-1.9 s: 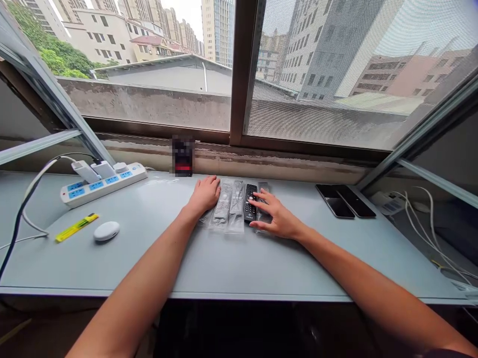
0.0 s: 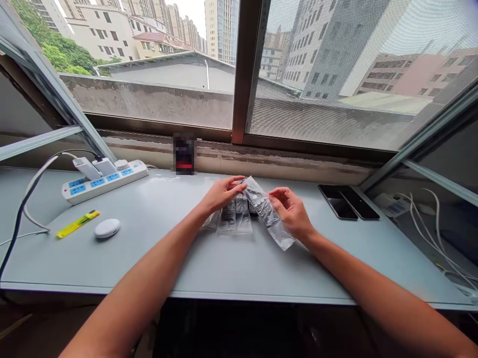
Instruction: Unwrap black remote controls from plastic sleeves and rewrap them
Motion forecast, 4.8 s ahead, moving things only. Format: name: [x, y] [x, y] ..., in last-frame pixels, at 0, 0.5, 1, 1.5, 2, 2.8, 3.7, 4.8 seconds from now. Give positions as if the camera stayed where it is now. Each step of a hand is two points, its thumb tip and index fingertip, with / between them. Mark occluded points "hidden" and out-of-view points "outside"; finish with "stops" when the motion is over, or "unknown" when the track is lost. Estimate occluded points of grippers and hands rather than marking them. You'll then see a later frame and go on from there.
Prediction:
black remote control: [261, 206] [265, 207] [258, 202] [257, 201] [250, 201] [249, 206] stops
clear plastic sleeve: [268, 213] [269, 212] [264, 208] [260, 205] [256, 203] [252, 201] [248, 194] [242, 188]
left hand: [247, 186]/[245, 179] [248, 185]/[243, 182] [244, 177]/[242, 193] [241, 175]/[239, 187] [238, 173]/[226, 193] [243, 176]/[224, 193] [246, 180]/[239, 192] [245, 180]/[241, 182]
right hand: [270, 195]/[271, 195] [265, 196]/[263, 200] [260, 207]/[257, 209] stops

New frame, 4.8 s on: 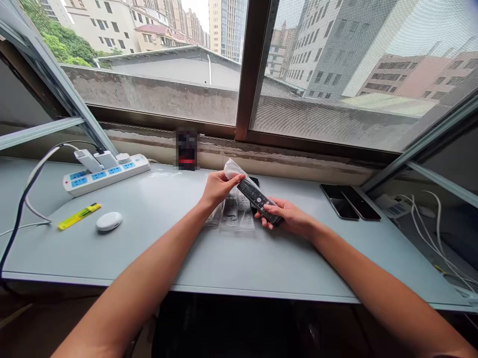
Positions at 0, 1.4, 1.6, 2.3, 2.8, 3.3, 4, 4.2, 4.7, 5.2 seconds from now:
black remote control: [260, 202] [272, 194] [273, 195] [268, 190] [270, 189] [271, 188] [284, 189] [281, 186] stops
clear plastic sleeve: [245, 184] [218, 173] [213, 191] [211, 206] stops
left hand: [248, 176]/[243, 179] [209, 164]/[204, 162] [216, 171]/[210, 162] [217, 182]/[217, 173] stops
right hand: [263, 207]/[259, 209] [268, 207]/[261, 196] [272, 192]/[261, 192] [273, 190]/[267, 189] [274, 187]/[270, 193] [275, 186]/[267, 190] [280, 184]/[278, 184] [281, 182]/[278, 185] [279, 184]/[280, 186] [279, 186]/[279, 182]

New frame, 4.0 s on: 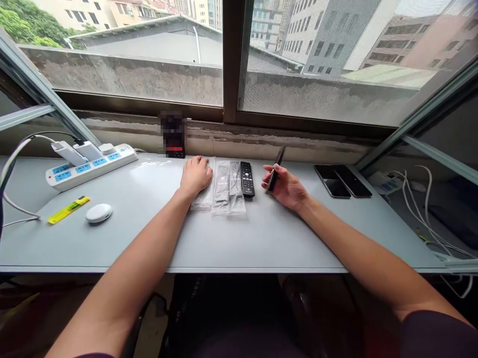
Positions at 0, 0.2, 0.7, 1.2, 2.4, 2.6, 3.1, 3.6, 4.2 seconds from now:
black remote control: [275, 170] [273, 168] [269, 166] [270, 165] [278, 164] [267, 175] [271, 166] [262, 183] [259, 177]
right hand: [271, 166]/[269, 166] [272, 163]/[269, 167] [270, 166]/[271, 168] [270, 167]/[270, 164] [269, 169]/[272, 164] [265, 175]/[265, 172] [268, 171]/[270, 161] [259, 178]/[258, 172] [253, 188]/[252, 175]

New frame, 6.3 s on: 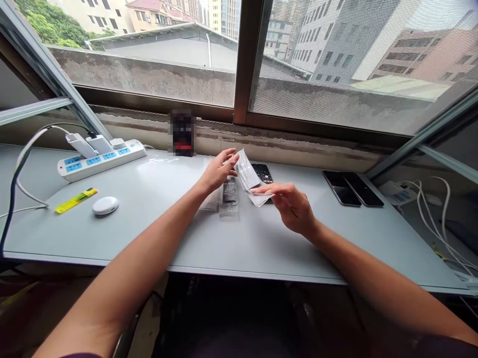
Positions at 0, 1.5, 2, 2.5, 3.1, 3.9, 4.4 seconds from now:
black remote control: [248, 174] [245, 168] [243, 167] [244, 166] [250, 179] [254, 181] [253, 184]
clear plastic sleeve: [252, 180] [256, 173] [254, 172] [253, 172] [257, 187] [258, 188] [250, 180]
left hand: [239, 157]/[237, 151] [224, 150]/[222, 154] [224, 151]/[221, 155] [223, 150]/[220, 154] [239, 152]/[239, 155] [242, 152]/[243, 165] [240, 147]/[238, 169]

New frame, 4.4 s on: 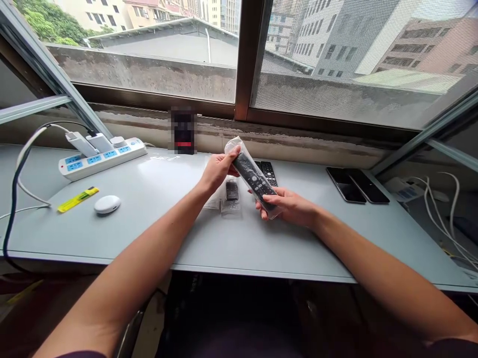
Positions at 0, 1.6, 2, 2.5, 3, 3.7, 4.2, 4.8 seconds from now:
black remote control: [255, 181] [276, 186] [281, 178] [282, 175] [277, 170] [284, 181] [278, 178] [280, 180]
clear plastic sleeve: [252, 177] [211, 167] [218, 175] [219, 182] [215, 185] stops
left hand: [242, 143]/[240, 165] [199, 138]/[195, 142] [217, 154]/[214, 144] [223, 161]/[216, 151] [219, 163]/[216, 154] stops
right hand: [262, 198]/[257, 199] [278, 178]/[258, 185] [278, 172]/[273, 175] [282, 175]/[276, 176] [282, 169]/[274, 168] [269, 189]/[271, 172] [273, 185]/[277, 177] [277, 181]/[270, 177]

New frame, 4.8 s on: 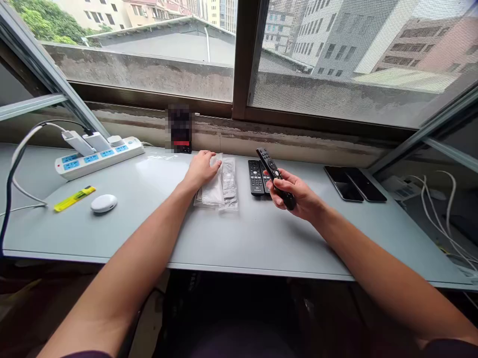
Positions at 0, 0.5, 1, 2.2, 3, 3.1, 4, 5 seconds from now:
black remote control: [276, 178] [273, 173] [282, 177] [294, 161] [286, 166] [282, 166] [277, 171] [277, 177]
right hand: [274, 179]/[267, 175] [276, 175]/[269, 167] [268, 186]/[276, 168] [284, 168]/[285, 158] [278, 170]/[290, 150] [274, 175]/[281, 151] [271, 182]/[272, 161] [270, 182]/[270, 171]

